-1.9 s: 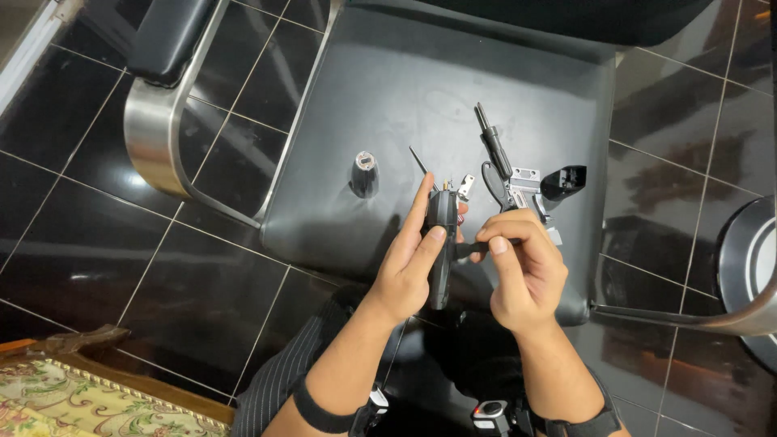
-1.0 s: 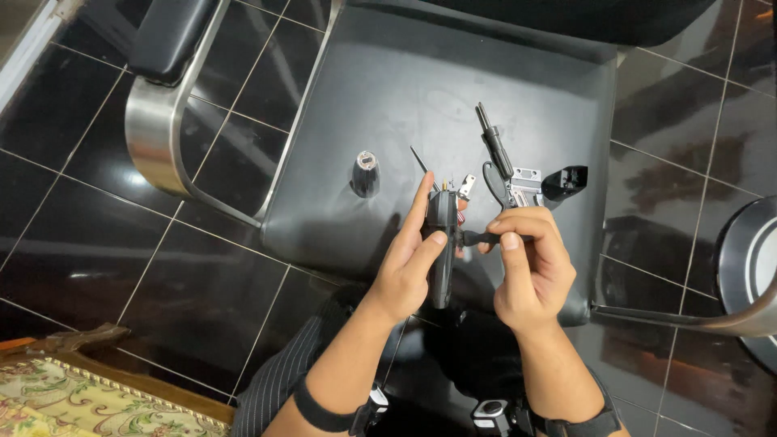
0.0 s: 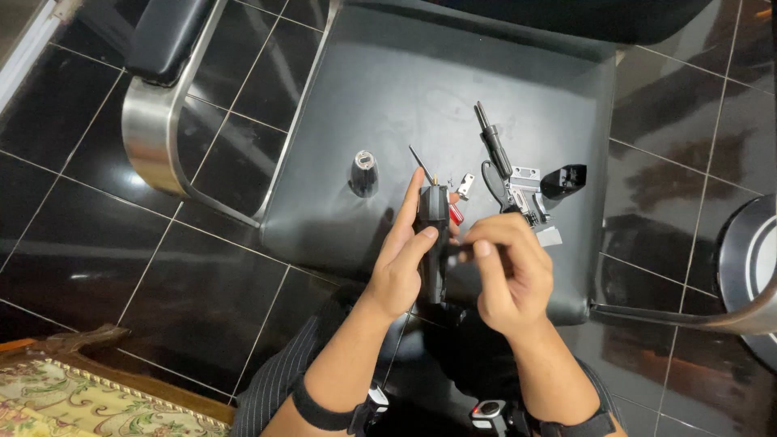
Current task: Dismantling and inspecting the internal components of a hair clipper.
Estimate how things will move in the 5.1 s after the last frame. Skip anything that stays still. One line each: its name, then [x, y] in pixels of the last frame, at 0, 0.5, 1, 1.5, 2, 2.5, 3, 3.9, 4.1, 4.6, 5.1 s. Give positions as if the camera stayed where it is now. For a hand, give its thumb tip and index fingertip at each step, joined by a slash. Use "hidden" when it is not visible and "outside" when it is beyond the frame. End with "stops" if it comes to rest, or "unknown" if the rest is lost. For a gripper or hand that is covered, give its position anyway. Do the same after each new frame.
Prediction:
black clipper motor body: [433, 244] [435, 243] [436, 241] [436, 230] [442, 228] [443, 223] [442, 232] [447, 235] [450, 237] stops
small black cleaning brush: [469, 246] [450, 257] [492, 228] [501, 218] [501, 217] [502, 216] [511, 225] [486, 243] [488, 244] [501, 240] [504, 240]
left hand: [431, 232]/[420, 170] [432, 234]/[423, 172] [432, 249]/[421, 169] [453, 241]/[425, 174] [457, 246]/[430, 176] [465, 245]/[439, 175] [463, 250]/[458, 189] [451, 250]/[465, 202] [452, 252]/[469, 205] [445, 254]/[476, 210] [438, 257]/[477, 212]
right hand: [483, 238]/[470, 237] [463, 252]/[453, 252] [517, 228]/[503, 223] [502, 220]/[496, 209] [503, 220]/[494, 210] [506, 219]/[497, 208] [527, 229]/[529, 213] [507, 250]/[498, 246] [511, 247]/[502, 243] [512, 244]/[503, 237] [518, 241]/[511, 236]

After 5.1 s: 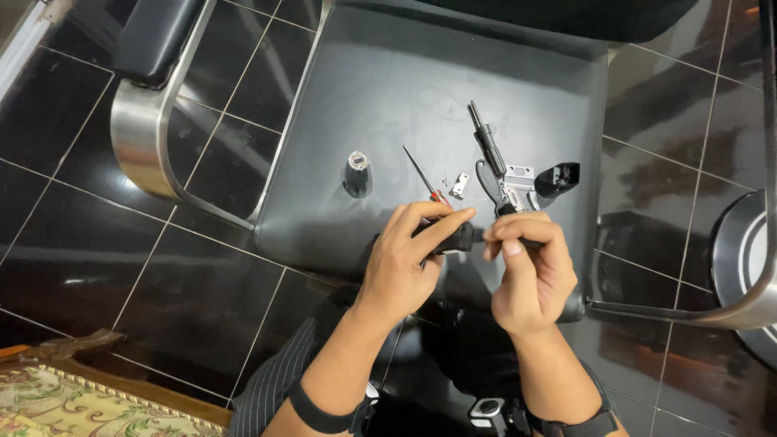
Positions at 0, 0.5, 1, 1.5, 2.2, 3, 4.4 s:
black clipper motor body: [447, 238] [449, 237] [448, 241] [443, 236] [441, 244] [440, 257] [431, 273]
small black cleaning brush: [498, 238] [496, 240] [469, 252] [502, 243] [494, 236] [506, 229] [498, 228]
left hand: [433, 255]/[471, 210] [431, 253]/[469, 207] [437, 253]/[469, 200] [446, 254]/[457, 188] [447, 266]/[462, 199] [459, 260]/[454, 189] [426, 221]/[456, 226]
right hand: [512, 239]/[505, 234] [512, 241]/[503, 237] [490, 250]/[480, 250] [523, 242]/[515, 237] [508, 237]/[502, 235] [523, 230]/[521, 226] [515, 230]/[510, 225]

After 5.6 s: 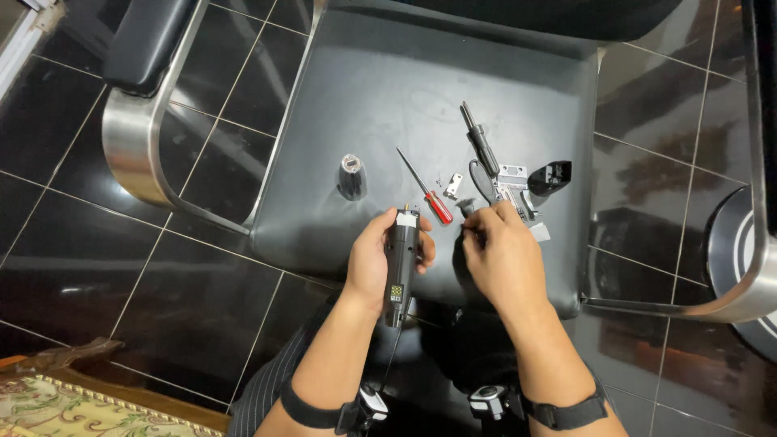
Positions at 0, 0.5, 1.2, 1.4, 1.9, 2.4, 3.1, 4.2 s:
black clipper motor body: [401, 265] [410, 278] [423, 277] [408, 270] [421, 261] [428, 268] [429, 268] [434, 278]
small black cleaning brush: [471, 217] [467, 214] [467, 211] [466, 211] [466, 217] [467, 218] [493, 215] [485, 252]
left hand: [388, 209]/[427, 226] [391, 223]/[438, 248] [416, 255]/[443, 264] [399, 231]/[429, 240] [458, 268]/[425, 237] [461, 271]/[427, 240] [449, 270]/[428, 241] [450, 273]/[433, 252]
right hand: [467, 231]/[470, 224] [460, 223]/[468, 224] [462, 223]/[466, 218] [453, 224]/[467, 223] [463, 233]/[475, 223] [464, 232]/[478, 229] [488, 221]/[497, 210] [488, 251]/[488, 246]

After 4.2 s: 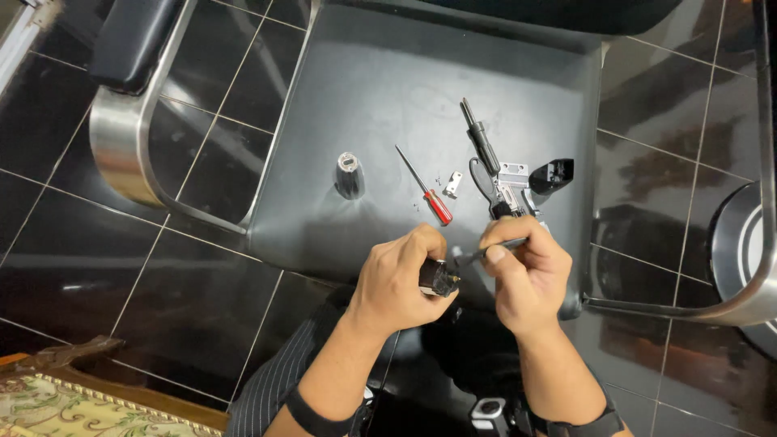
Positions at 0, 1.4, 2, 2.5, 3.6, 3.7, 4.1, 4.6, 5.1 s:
black clipper motor body: [436, 277] [423, 244] [426, 247] [419, 257] [420, 246] [424, 243] [415, 232] [404, 214] [402, 205]
small black cleaning brush: [488, 250] [474, 241] [477, 227] [464, 246] hidden hidden hidden hidden hidden
left hand: [452, 272]/[435, 250] [448, 254]/[443, 218] [458, 266]/[446, 213] [452, 264]/[444, 208] [427, 245]/[406, 185] [434, 238]/[407, 182] [416, 220]/[390, 181] [401, 223]/[392, 201] [403, 224]/[395, 201]
right hand: [491, 249]/[492, 245] [483, 237]/[483, 233] [487, 226]/[481, 220] [476, 237]/[467, 240] [529, 211]/[507, 233] [495, 214]/[482, 240] [407, 268]/[424, 251] [399, 244]/[421, 234] [401, 239]/[419, 213]

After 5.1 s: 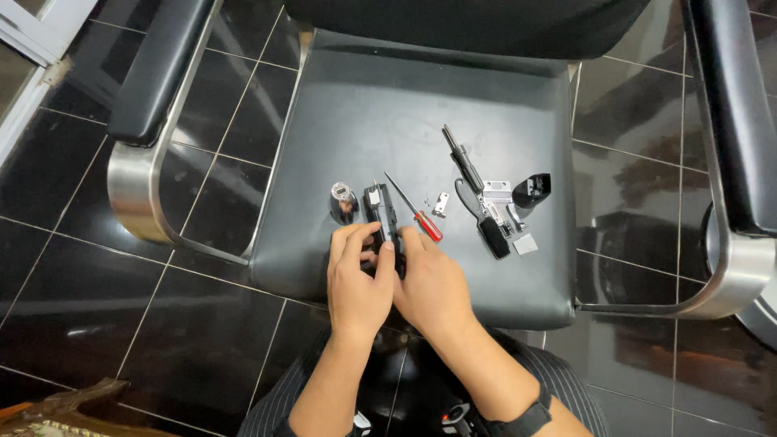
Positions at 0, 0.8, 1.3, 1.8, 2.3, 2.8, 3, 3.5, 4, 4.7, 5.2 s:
small black cleaning brush: hidden hidden hidden hidden hidden hidden hidden [472, 243] [444, 273] [393, 293] [403, 305]
hollow black clipper housing: [532, 191] [518, 197] [457, 218] [420, 286] [420, 280] [422, 282] [419, 281] [416, 283] [398, 277] [385, 277] [394, 287]
left hand: [388, 244]/[379, 224] [457, 277]/[466, 264] [455, 276]/[440, 224] [440, 286]/[428, 237] [440, 282]/[426, 234] [449, 280]/[432, 237] [454, 281]/[431, 250] [428, 283]/[419, 255] [433, 298]/[398, 252] [371, 256]/[385, 256] [387, 260]/[393, 266]
right hand: [388, 259]/[404, 233] [517, 204]/[529, 178] [477, 220]/[478, 193] [435, 249]/[422, 256] [434, 250]/[428, 264] [432, 251]/[426, 267] [432, 254]/[419, 263] [479, 249]/[465, 259] [459, 268]/[456, 258] [409, 304]/[399, 290] [421, 311]/[413, 300]

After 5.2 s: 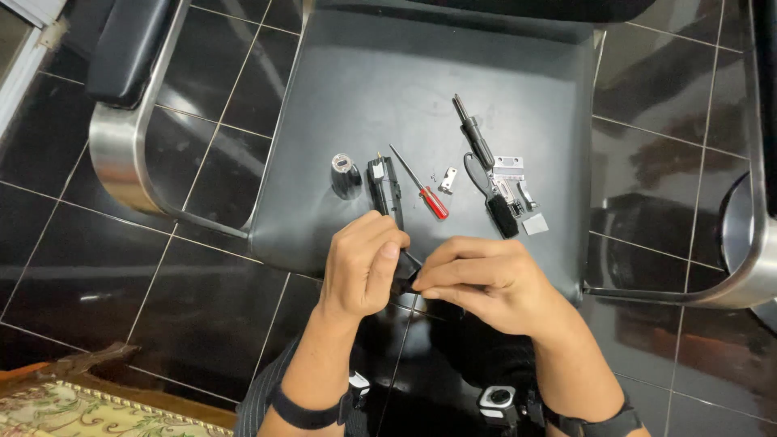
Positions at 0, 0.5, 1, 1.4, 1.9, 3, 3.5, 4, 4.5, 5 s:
small black cleaning brush: [410, 288] [408, 292] [419, 275] [415, 287] [422, 266] [408, 270] [417, 270] [414, 266] [418, 270] [422, 253]
hollow black clipper housing: [401, 268] [398, 266] [396, 260] [399, 262] [399, 256] [401, 247] stops
left hand: [394, 240]/[401, 246] [386, 233]/[397, 245] [383, 231]/[395, 243] [385, 231]/[397, 239] [383, 230]/[398, 238] [377, 221]/[398, 223] [377, 220]/[399, 224] [379, 219]/[401, 224] [376, 217]/[397, 221] [375, 221]/[394, 223]
right hand: [429, 294]/[421, 283] [429, 302]/[419, 291] [437, 281]/[431, 272] [433, 290]/[426, 279] [436, 272]/[430, 265] [429, 282]/[422, 271] [442, 279]/[439, 273] [431, 274]/[428, 263] [442, 281]/[439, 273] [438, 261]/[437, 250]

